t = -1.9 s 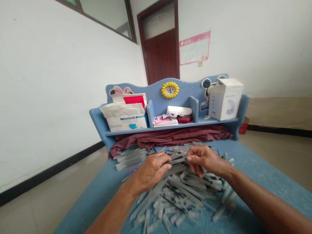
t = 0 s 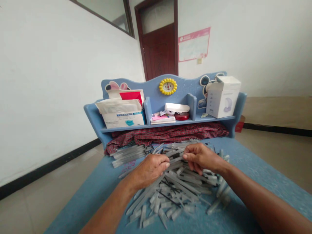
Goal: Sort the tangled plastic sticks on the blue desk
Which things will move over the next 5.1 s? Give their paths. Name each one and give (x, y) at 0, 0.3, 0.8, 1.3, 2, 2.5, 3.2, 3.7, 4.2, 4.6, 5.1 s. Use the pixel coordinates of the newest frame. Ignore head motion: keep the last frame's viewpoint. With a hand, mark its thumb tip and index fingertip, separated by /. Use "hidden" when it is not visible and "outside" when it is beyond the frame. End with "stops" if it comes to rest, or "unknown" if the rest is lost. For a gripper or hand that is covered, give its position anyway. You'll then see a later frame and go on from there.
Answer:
translucent plastic stick: hidden hidden hidden hidden hidden hidden (173, 132) (145, 110) (161, 152) hidden hidden
left hand: (169, 164)/(170, 171) (169, 165)/(167, 177) (166, 163)/(164, 172) (166, 163)/(164, 172) (169, 165)/(169, 172) (143, 157)/(140, 157) (178, 133)/(177, 133) (149, 115)/(152, 123) (163, 154)/(162, 156) (136, 158)/(135, 155) (136, 159)/(137, 159)
right hand: (182, 156)/(187, 162) (183, 161)/(186, 159) (193, 150)/(196, 155) (196, 146)/(202, 153) (180, 153)/(188, 163) (188, 148)/(192, 153) (177, 157)/(179, 172) (179, 153)/(187, 161) (198, 151)/(203, 155) (198, 152)/(204, 157) (191, 147)/(194, 152)

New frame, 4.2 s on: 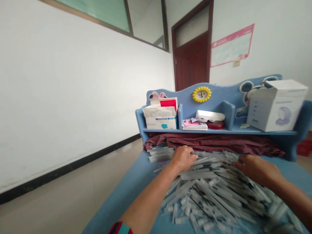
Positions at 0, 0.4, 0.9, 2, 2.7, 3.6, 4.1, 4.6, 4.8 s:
left hand: (195, 157)/(193, 158) (169, 155)/(167, 152) (169, 155)/(170, 156) (205, 165)/(205, 166) (205, 166)/(204, 167) (206, 167)/(205, 175) (179, 157)/(177, 159) (186, 142)/(186, 142) (183, 141)/(184, 139)
right hand: (234, 162)/(242, 169) (234, 164)/(242, 172) (227, 156)/(230, 163) (216, 159)/(222, 171) (215, 159)/(216, 165) (216, 160)/(219, 158) (223, 154)/(225, 153) (237, 155)/(236, 158) (239, 161)/(239, 164)

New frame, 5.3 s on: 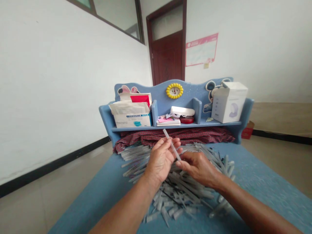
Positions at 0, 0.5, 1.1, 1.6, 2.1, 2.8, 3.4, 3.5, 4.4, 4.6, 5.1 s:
translucent plastic stick: (172, 145) (160, 121) (169, 150) hidden hidden hidden hidden hidden hidden hidden hidden
left hand: (171, 140)/(170, 139) (163, 114)/(165, 119) (171, 152)/(169, 154) (138, 154)/(139, 153) (154, 151)/(155, 150) (177, 165)/(180, 168) (176, 166)/(179, 170) (176, 166)/(179, 170) (176, 167)/(177, 175) (176, 170)/(177, 177) (177, 174)/(174, 173)
right hand: (179, 162)/(185, 169) (184, 158)/(188, 174) (198, 157)/(204, 161) (198, 152)/(203, 158) (195, 151)/(198, 159) (190, 163)/(196, 170) (188, 164)/(194, 166) (188, 160)/(194, 168) (188, 161)/(193, 166) (189, 164)/(192, 166) (189, 165)/(192, 165)

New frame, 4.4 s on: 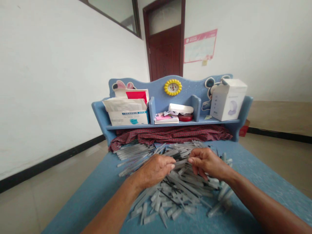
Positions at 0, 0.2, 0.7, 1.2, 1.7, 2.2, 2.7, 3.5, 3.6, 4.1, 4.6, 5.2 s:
translucent plastic stick: hidden hidden hidden hidden hidden hidden (160, 151) (179, 140) (171, 129) hidden hidden hidden
left hand: (174, 166)/(175, 175) (174, 170)/(175, 177) (175, 174)/(171, 173) (171, 166)/(168, 174) (174, 168)/(170, 175) (163, 165)/(160, 170) (164, 147)/(164, 148) (175, 121)/(178, 129) (166, 117)/(169, 124) (168, 156)/(167, 158) (137, 158)/(138, 159) (152, 156)/(152, 158)
right hand: (187, 160)/(192, 165) (187, 164)/(190, 166) (187, 164)/(190, 164) (197, 151)/(198, 153) (194, 149)/(199, 157) (193, 149)/(195, 155) (192, 150)/(191, 153) (180, 147)/(180, 162) (176, 160)/(181, 179) (195, 146)/(199, 151) (197, 147)/(199, 152) (189, 152)/(191, 159)

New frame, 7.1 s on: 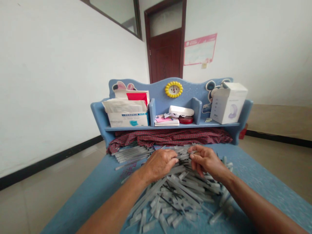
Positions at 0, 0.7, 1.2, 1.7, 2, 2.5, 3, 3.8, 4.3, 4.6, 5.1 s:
translucent plastic stick: hidden hidden hidden hidden hidden hidden (161, 149) (180, 143) (172, 144) (170, 154) hidden
left hand: (177, 160)/(177, 162) (177, 160)/(176, 162) (177, 160)/(176, 164) (177, 160)/(177, 164) (171, 157)/(171, 160) (149, 156)/(149, 158) (167, 144)/(167, 147) (178, 123)/(180, 131) (174, 148)/(171, 151) (172, 155)/(169, 156) (140, 162)/(140, 157)
right hand: (189, 155)/(189, 156) (188, 154)/(188, 154) (189, 157)/(190, 155) (188, 155)/(190, 159) (194, 149)/(197, 153) (195, 149)/(198, 155) (197, 148)/(197, 152) (181, 151)/(184, 165) (195, 153)/(200, 160) (195, 155)/(200, 157) (184, 148)/(187, 154)

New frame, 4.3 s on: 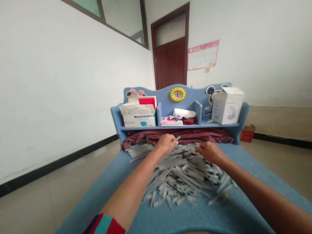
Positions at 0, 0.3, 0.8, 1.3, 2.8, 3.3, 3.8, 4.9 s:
translucent plastic stick: (175, 140) (174, 148) hidden hidden hidden hidden hidden hidden
left hand: (178, 143)/(175, 146) (175, 150)/(174, 150) (149, 157)/(149, 152) unknown
right hand: (196, 149)/(200, 155) (196, 151)/(201, 153) (186, 144)/(189, 149) (186, 145)/(191, 152) (184, 143)/(187, 151) (185, 144)/(186, 150) (184, 144)/(186, 150) (189, 149)/(189, 146)

